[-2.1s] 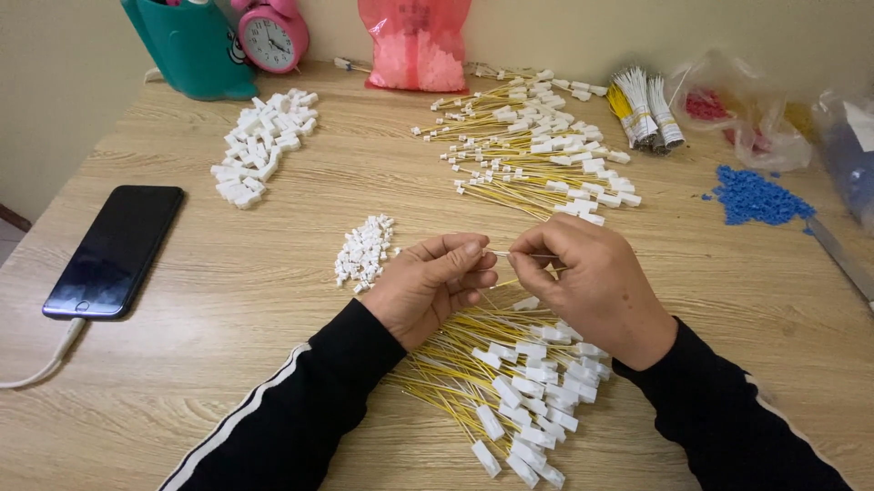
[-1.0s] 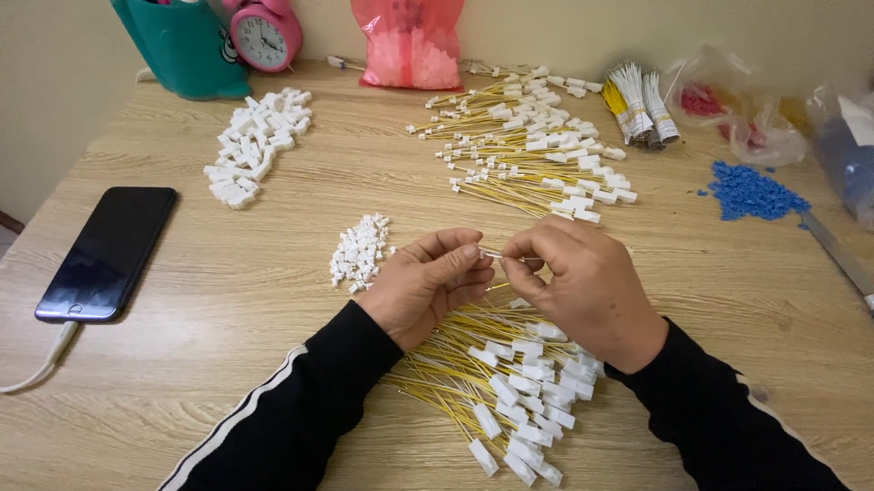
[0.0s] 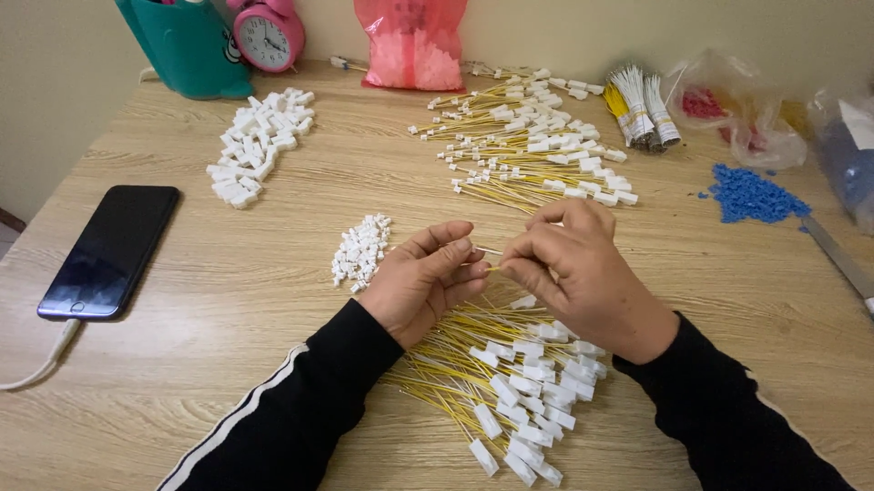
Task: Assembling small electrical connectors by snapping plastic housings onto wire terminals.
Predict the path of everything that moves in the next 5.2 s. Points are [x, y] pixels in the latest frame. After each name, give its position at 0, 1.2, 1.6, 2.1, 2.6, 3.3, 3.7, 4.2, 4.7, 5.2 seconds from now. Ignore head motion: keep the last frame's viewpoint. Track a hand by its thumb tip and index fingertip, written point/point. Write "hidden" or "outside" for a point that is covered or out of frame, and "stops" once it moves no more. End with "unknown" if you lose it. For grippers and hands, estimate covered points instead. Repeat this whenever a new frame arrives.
yellow and white wire pair with white plug: hidden hidden hidden hidden hidden [546, 305] [548, 273] [559, 255] [550, 248] [514, 265]
left hand: [466, 243]/[468, 231] [473, 250]/[477, 236] [477, 252]/[479, 239] [453, 239]/[454, 221] [489, 303]/[493, 282] [491, 321]/[493, 294] [494, 317]/[491, 304] [497, 302]/[489, 285] [478, 265]/[485, 265] [494, 274]/[491, 284]
right hand: [502, 264]/[513, 268] [507, 255]/[506, 257] [502, 258]/[501, 262] [509, 251]/[514, 244] [530, 312]/[530, 299] [558, 309]/[573, 313] [605, 256]/[603, 268] [613, 241]/[601, 246] [609, 242]/[602, 251] [544, 270]/[539, 267]

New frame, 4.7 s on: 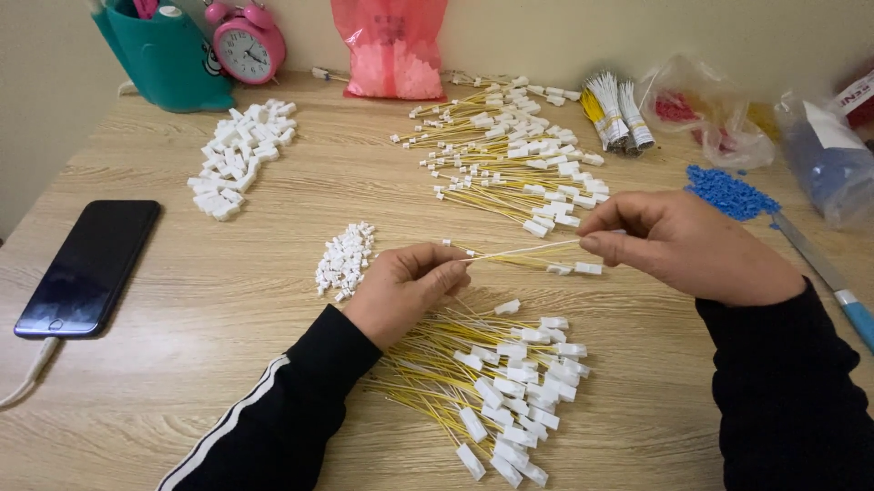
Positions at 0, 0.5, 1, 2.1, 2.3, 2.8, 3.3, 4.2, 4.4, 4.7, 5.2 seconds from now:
yellow and white wire pair with white plug: [530, 250] [495, 267] [516, 252] [466, 264] [464, 264] [493, 259] [495, 265] [505, 264] stops
left hand: [461, 268]/[468, 268] [476, 276]/[474, 287] [449, 260]/[460, 261] [449, 271]/[452, 260] [455, 267]/[457, 258] [360, 215]/[362, 202] [382, 263]/[375, 252] [453, 268]/[454, 252] [453, 266]/[457, 251] stops
right hand: [586, 242]/[580, 251] [524, 271]/[519, 268] [564, 258]/[559, 261] [486, 240]/[479, 234] [462, 269]/[455, 273] [485, 264]/[484, 265] [483, 264]/[481, 261] [479, 267]/[477, 265] [482, 260]/[478, 259] stops

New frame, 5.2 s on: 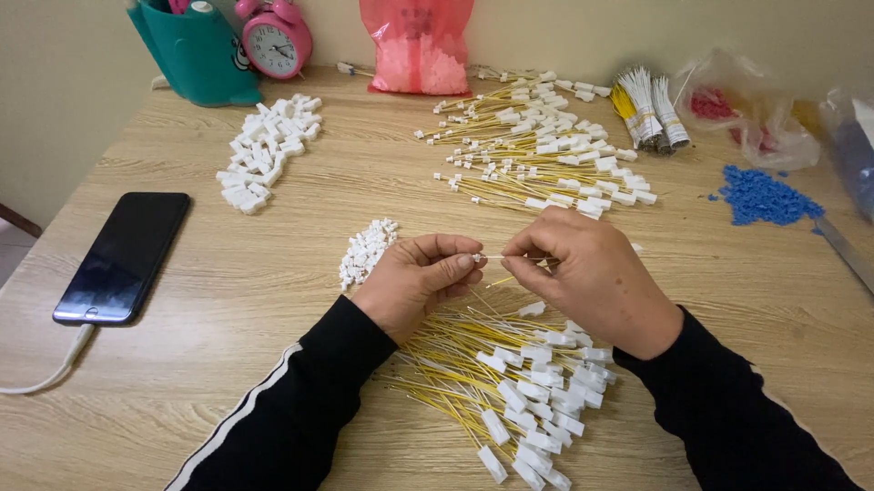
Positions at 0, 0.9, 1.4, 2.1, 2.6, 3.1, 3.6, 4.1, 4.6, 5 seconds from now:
yellow and white wire pair with white plug: [534, 262] [532, 265] [519, 260] [528, 252] [526, 254] [526, 256] [524, 252] [526, 257] [508, 243] [510, 246]
left hand: [472, 261]/[478, 250] [478, 266]/[481, 254] [469, 251]/[473, 234] [471, 258]/[474, 240] [470, 258]/[473, 238] [473, 259]/[474, 239] [470, 259]/[472, 238] [471, 261]/[473, 240] [471, 250]/[467, 228] [468, 253]/[475, 238]
right hand: [514, 259]/[508, 262] [504, 259]/[506, 269] [493, 272]/[490, 273] [504, 251]/[510, 257] [504, 260]/[506, 260] [507, 257]/[508, 263] [503, 253]/[503, 260] [500, 253]/[504, 263] [504, 257]/[499, 245] [530, 315]/[527, 301]

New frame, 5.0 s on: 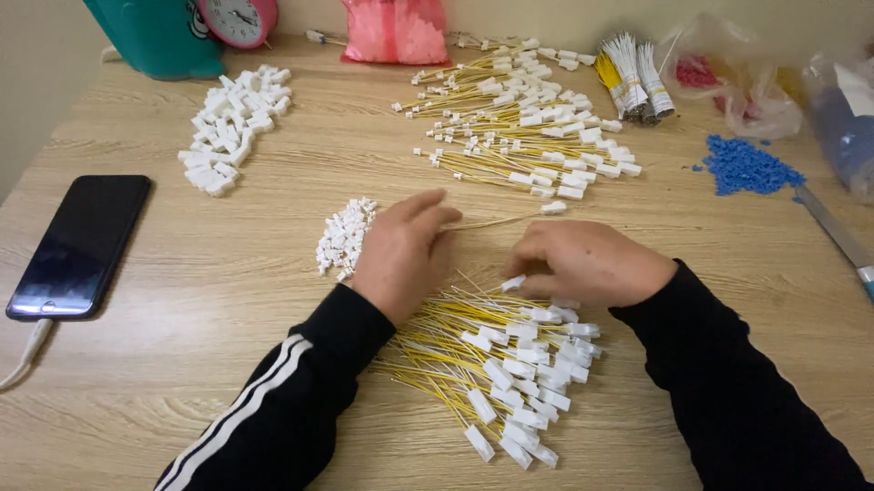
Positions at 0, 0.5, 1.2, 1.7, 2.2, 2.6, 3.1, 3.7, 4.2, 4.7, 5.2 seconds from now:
yellow and white wire pair with white plug: [492, 291] [497, 262] [530, 234] [496, 252] [489, 251] [507, 244] [510, 244] [510, 238] [513, 238] [517, 232] [518, 232]
left hand: [453, 231]/[460, 215] [491, 306]/[481, 287] [462, 255]/[473, 262] [468, 261]/[474, 256] [462, 258]/[466, 253] [375, 196]/[371, 188] [416, 242]/[409, 234] [400, 236]/[395, 239] [442, 221]/[454, 209] [452, 220]/[465, 214] [451, 217]/[465, 214]
right hand: [518, 293]/[515, 278] [547, 256]/[536, 251] [607, 219]/[595, 224] [475, 260]/[468, 255] [479, 253]/[473, 259] [481, 242]/[477, 241] [482, 240]/[478, 239] [483, 235]/[476, 232] [492, 234]/[487, 233] [496, 228]/[494, 232] [493, 226]/[493, 234]

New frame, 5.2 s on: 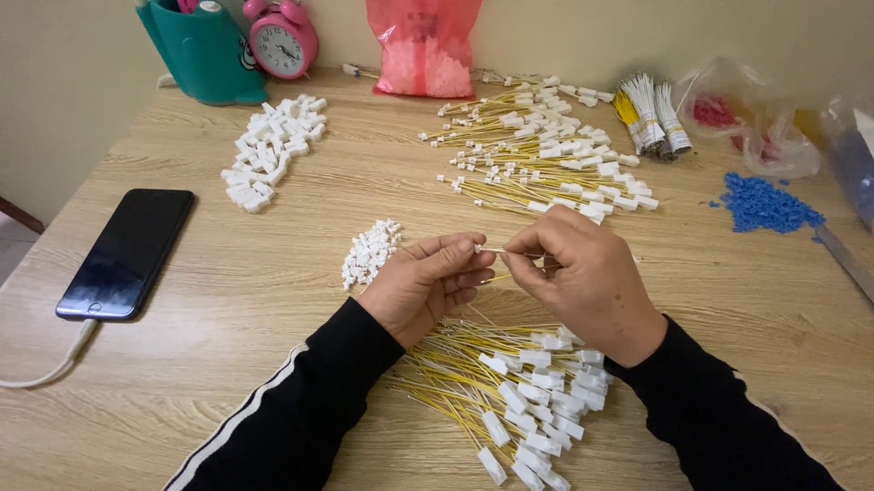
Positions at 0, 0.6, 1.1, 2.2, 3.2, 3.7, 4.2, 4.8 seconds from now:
left hand: [470, 241]/[484, 239] [471, 243]/[483, 239] [477, 248]/[486, 244] [471, 248]/[470, 231] stops
right hand: [510, 252]/[510, 259] [511, 252]/[513, 262] [504, 254]/[504, 261] [493, 279]/[495, 273] [500, 254]/[511, 265] [504, 243]/[515, 264] [498, 248]/[511, 265] [504, 257]/[503, 258]

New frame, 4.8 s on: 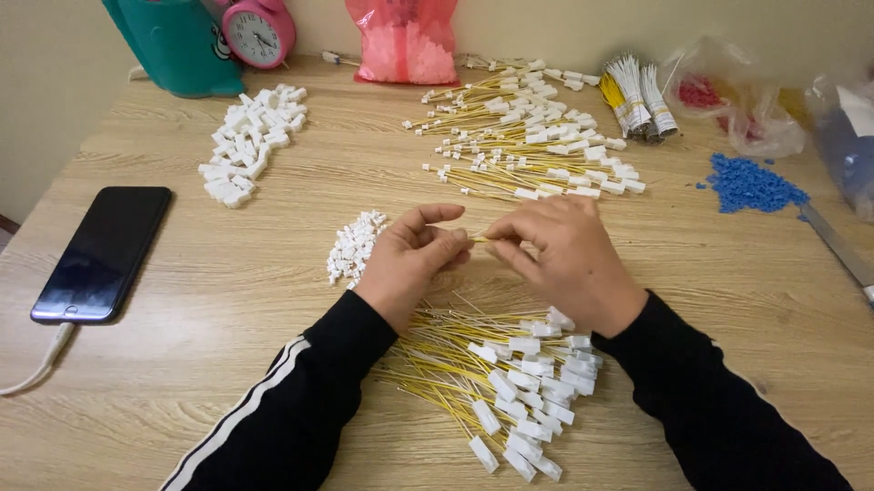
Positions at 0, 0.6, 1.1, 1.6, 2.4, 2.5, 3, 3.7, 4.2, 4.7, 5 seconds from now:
yellow and white wire pair with white plug: hidden hidden [520, 309] [537, 250] [533, 265] [528, 262] [523, 254] [529, 266] [526, 247] [511, 266] [510, 244]
left hand: [464, 235]/[459, 213] [465, 266]/[473, 245] [480, 296]/[487, 280] [488, 280]/[493, 276] [475, 296]/[477, 282] [472, 293]/[478, 281] [468, 295]/[480, 283] [463, 300]/[466, 297] [438, 269]/[448, 262] [492, 283]/[493, 290] [457, 259]/[456, 265]
right hand: [492, 244]/[491, 244] [546, 308]/[535, 295] [548, 319]/[558, 303] [592, 220]/[585, 226] [579, 243]/[576, 251] [581, 233]/[576, 245] [568, 233]/[572, 242] [581, 226]/[573, 246] [597, 214]/[579, 227] [535, 263]/[524, 255] [574, 237]/[554, 235]

